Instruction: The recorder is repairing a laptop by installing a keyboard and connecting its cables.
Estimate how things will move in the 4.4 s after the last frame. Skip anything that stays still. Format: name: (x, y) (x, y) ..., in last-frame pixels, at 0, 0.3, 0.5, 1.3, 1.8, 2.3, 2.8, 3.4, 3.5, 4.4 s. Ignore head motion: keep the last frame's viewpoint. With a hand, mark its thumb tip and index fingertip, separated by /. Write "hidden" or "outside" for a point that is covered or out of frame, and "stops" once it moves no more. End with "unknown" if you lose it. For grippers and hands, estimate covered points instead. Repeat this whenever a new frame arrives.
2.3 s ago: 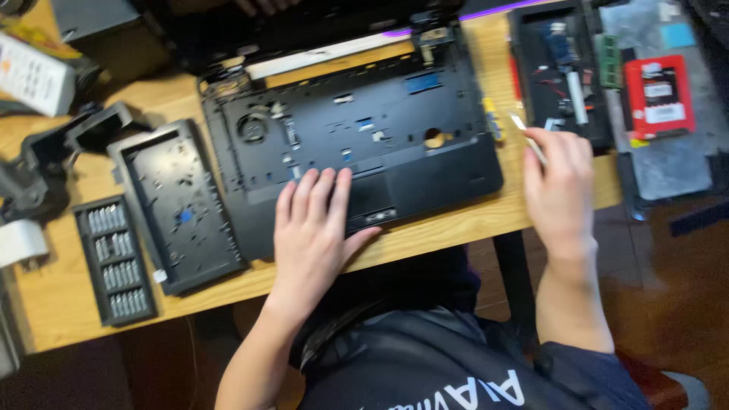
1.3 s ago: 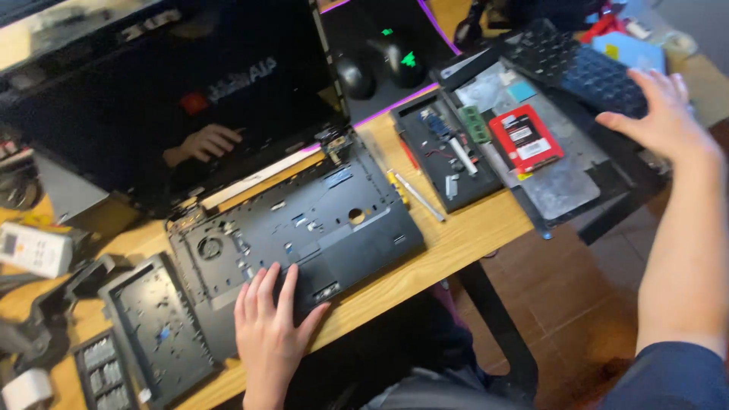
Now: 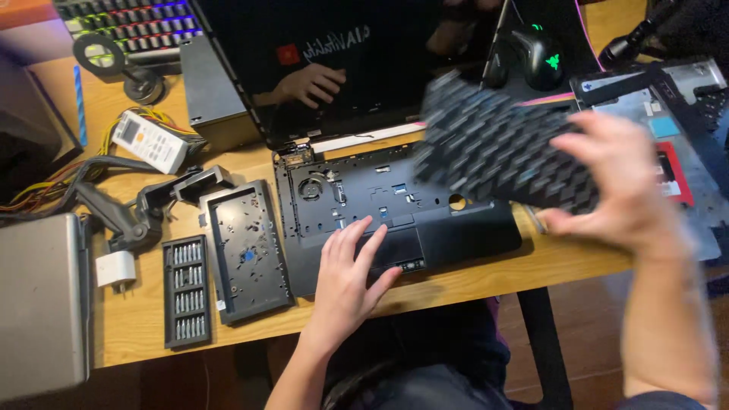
black laptop keyboard: (513, 148) (383, 239) (368, 265) (345, 239) (390, 241) (382, 231) (376, 238) (381, 242) (382, 244) (373, 194)
left hand: (396, 270)/(381, 226) (382, 265)/(375, 235) (387, 279)/(377, 249) (410, 266)/(409, 242) (339, 260)/(344, 235) (322, 265)/(337, 248) (313, 264)/(323, 242) (326, 275)/(338, 244) (328, 276)/(340, 247) (329, 235)/(348, 220)
right hand: (541, 214)/(561, 139) (430, 278)/(412, 205) (412, 297)/(389, 225) (398, 277)/(383, 202) (436, 277)/(424, 195) (445, 245)/(439, 214) (455, 239)/(448, 213) (405, 225)/(394, 206) (400, 218)/(389, 200) (413, 220)/(406, 214)

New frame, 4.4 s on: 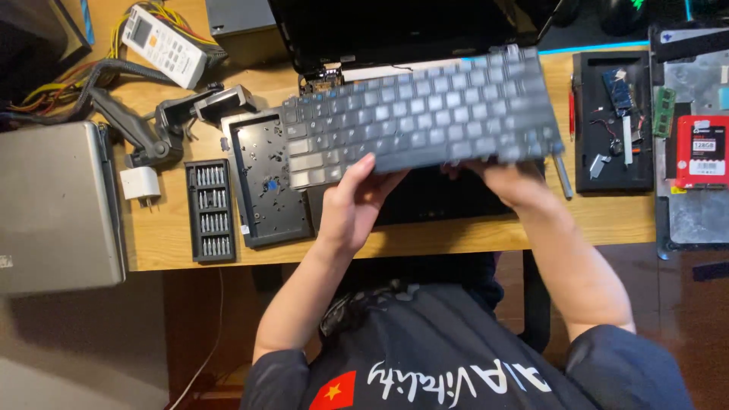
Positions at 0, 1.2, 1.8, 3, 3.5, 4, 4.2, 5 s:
black laptop keyboard: (419, 117) (423, 46) (423, 44) (414, 46) (416, 42) stops
white keyboard ribbon cable: hidden (442, 106) (438, 83) (451, 87) (442, 96) (444, 95) (441, 92) (439, 97)
left hand: (366, 161)/(386, 146) (431, 89)/(436, 115) (429, 91)/(435, 86) (437, 84)/(432, 110) (434, 101)/(434, 104) (439, 96)/(437, 98) (434, 95)/(436, 94) (431, 102)/(435, 96)
right hand: (458, 153)/(450, 145) (511, 56)/(507, 53) (512, 58)/(507, 65) (506, 57)/(512, 48) (507, 60)/(520, 53) (548, 127)/(558, 119) (544, 127)/(548, 115) (542, 104)/(554, 104)

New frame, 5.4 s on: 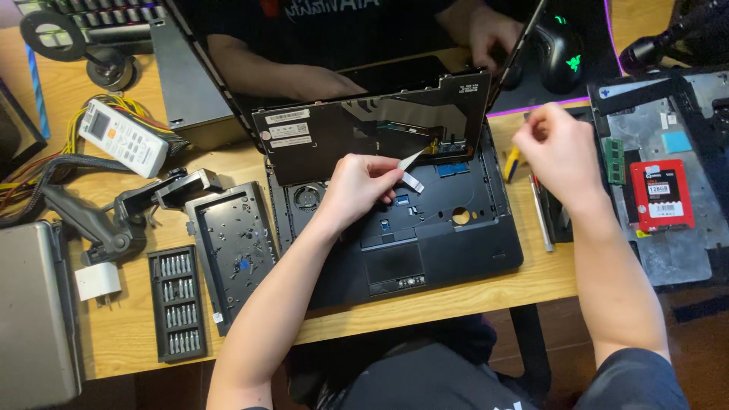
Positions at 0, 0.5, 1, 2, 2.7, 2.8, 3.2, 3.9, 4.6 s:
black laptop keyboard: (372, 128) (372, 128) (372, 128) (372, 128) (372, 128) (372, 128) (372, 128) (372, 128) (368, 150)
yellow and blue screwdriver: (515, 156) (636, 119) (464, 189) (470, 180) (459, 187) (459, 187) (457, 185) (463, 159) (497, 120)
white keyboard ribbon cable: (407, 166) (405, 170) (406, 174) (403, 171) (403, 177) (403, 177) (404, 179) stops
left hand: (400, 174)/(403, 165) (397, 175)/(403, 170) (399, 178)/(400, 168) (401, 181)/(400, 169) (401, 186)/(401, 186) (402, 187)/(402, 186) (403, 188)/(403, 187) (403, 194)/(402, 194) (404, 193)/(405, 195)
right hand: (521, 128)/(529, 125) (581, 133)/(587, 111) (439, 203)/(429, 206) (444, 189)/(435, 188) (434, 202)/(426, 199) (433, 203)/(426, 201) (432, 202)/(425, 205) (450, 180)/(436, 183) (476, 121)/(477, 117)

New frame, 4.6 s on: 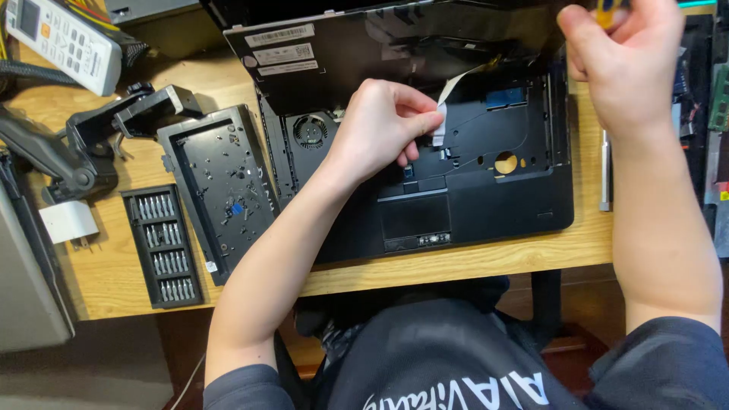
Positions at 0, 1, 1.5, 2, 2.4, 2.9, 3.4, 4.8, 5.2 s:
black laptop keyboard: (404, 51) (403, 58) (402, 65) (398, 61) (398, 58) (395, 54) (397, 56) (431, 68) (428, 73)
yellow and blue screwdriver: (607, 14) (612, 27) (604, 28) (583, 32) (576, 34) (573, 36) (551, 47) (449, 178) (442, 176)
right hand: (565, 14)/(568, 6) (570, 22)/(578, 32) (566, 32)/(577, 30) (559, 52)/(576, 13) (553, 52)/(574, 15) (555, 59)/(569, 18) (536, 71)/(563, 9) (447, 172)/(439, 136) (449, 172)/(437, 138)

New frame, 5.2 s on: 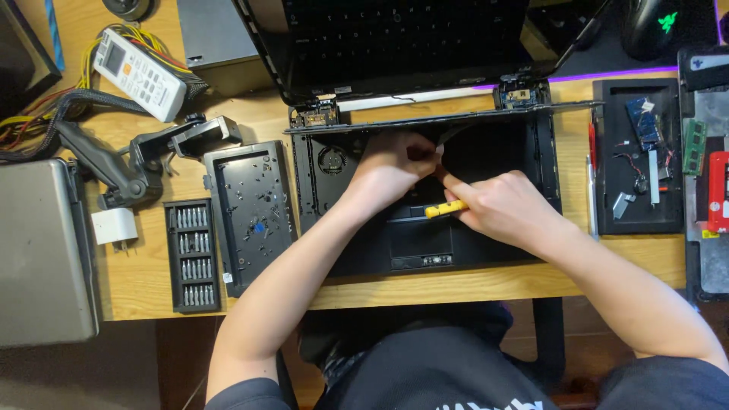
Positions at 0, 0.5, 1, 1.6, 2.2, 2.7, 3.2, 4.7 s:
yellow and blue screwdriver: (449, 208) (456, 205) (452, 208) (452, 206) (455, 210) (454, 211) (454, 216) (455, 190)
right hand: (456, 205)/(445, 175) (464, 204)/(443, 174) (461, 206)/(446, 181) (462, 202)/(449, 175) (463, 204)/(444, 173) (469, 208)/(449, 173) (465, 205)/(446, 179) (462, 176)/(455, 160)

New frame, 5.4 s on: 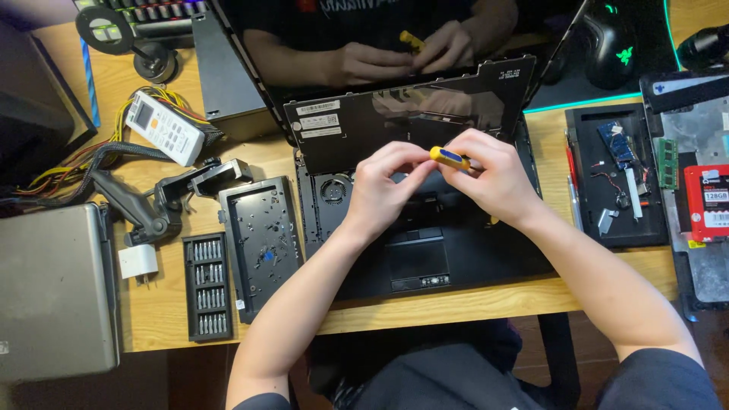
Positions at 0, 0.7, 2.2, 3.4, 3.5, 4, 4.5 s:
yellow and blue screwdriver: (453, 161) (454, 162) (444, 166) (447, 172) (446, 170) (453, 172) (443, 198)
left hand: (431, 166)/(431, 156) (434, 167)/(430, 159) (428, 173)/(426, 164) (433, 174)/(435, 166) (432, 173)/(434, 163) (432, 173)/(434, 163) (435, 167)/(439, 176)
right hand: (442, 170)/(443, 156) (443, 169)/(448, 159) (440, 173)/(446, 163) (439, 172)/(450, 168) (439, 172)/(446, 164) (451, 178)/(450, 162) (448, 190)/(450, 179)

